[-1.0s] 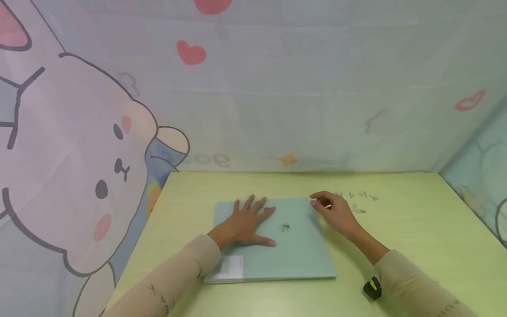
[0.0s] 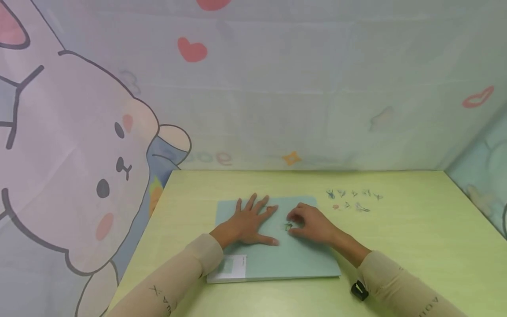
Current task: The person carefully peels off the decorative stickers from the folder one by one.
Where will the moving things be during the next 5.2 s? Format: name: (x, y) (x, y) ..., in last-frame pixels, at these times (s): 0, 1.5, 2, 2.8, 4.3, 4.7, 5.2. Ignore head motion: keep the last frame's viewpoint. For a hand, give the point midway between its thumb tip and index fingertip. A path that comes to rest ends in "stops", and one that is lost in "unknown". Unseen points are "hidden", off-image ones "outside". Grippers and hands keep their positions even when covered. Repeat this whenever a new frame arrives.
dark blue-green flower sticker: (288, 226) (288, 228) (286, 228) (288, 227) (382, 206) stops
right hand: (285, 222) (285, 223) (285, 222) (289, 222) (375, 207) stops

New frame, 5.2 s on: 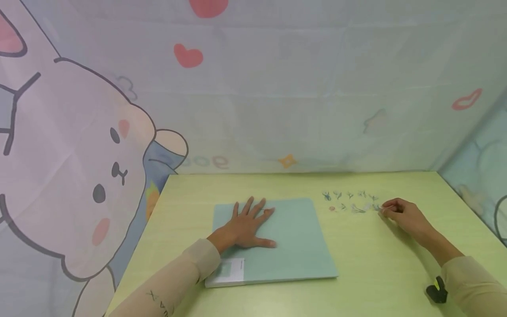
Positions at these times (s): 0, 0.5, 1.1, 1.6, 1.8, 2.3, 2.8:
right hand: (371, 205) (371, 205) (371, 205) (361, 198) (343, 195) (295, 197) (273, 197)

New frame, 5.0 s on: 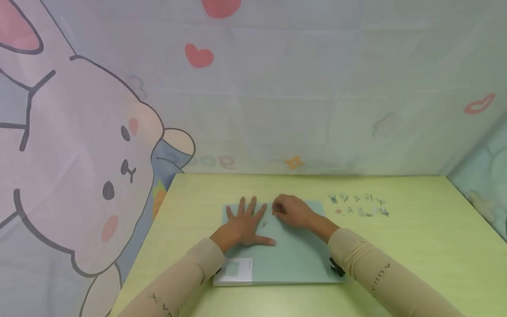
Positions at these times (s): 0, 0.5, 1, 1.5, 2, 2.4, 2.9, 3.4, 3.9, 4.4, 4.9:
red flower sticker: (274, 213) (275, 213) (275, 213) (282, 215) (298, 216) (312, 212) (333, 211) (346, 218) (343, 220) stops
right hand: (271, 208) (271, 209) (272, 210) (279, 211) (293, 212) (306, 207) (327, 206) (340, 212) (336, 216) (337, 214) (333, 212)

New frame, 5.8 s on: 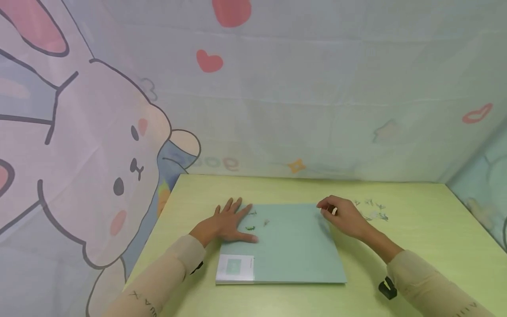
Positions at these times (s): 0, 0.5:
right hand: (314, 206) (299, 201)

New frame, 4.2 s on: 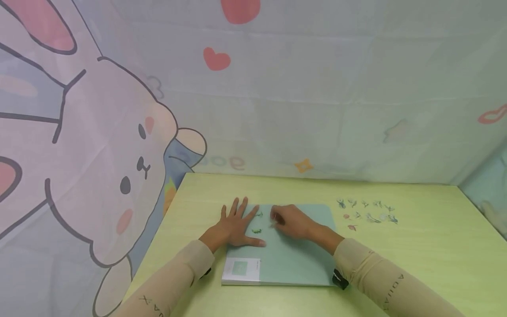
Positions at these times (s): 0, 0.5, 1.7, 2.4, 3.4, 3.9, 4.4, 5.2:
pale flower sprig sticker: (273, 225) (278, 222) (305, 213) (334, 212) (360, 222) (360, 226) (365, 226) (364, 229)
right hand: (271, 219) (275, 217) (302, 208) (329, 206) (352, 216) (354, 220) (356, 218) (355, 211)

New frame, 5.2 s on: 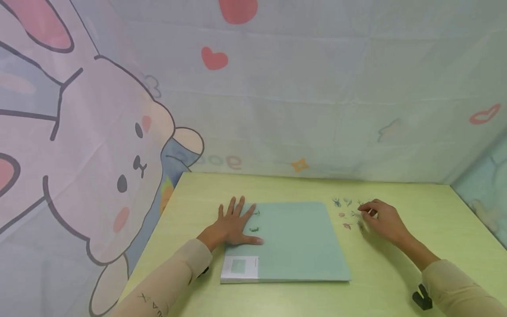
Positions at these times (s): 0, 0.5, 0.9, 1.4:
right hand: (351, 208) (332, 203) (318, 201) (303, 197)

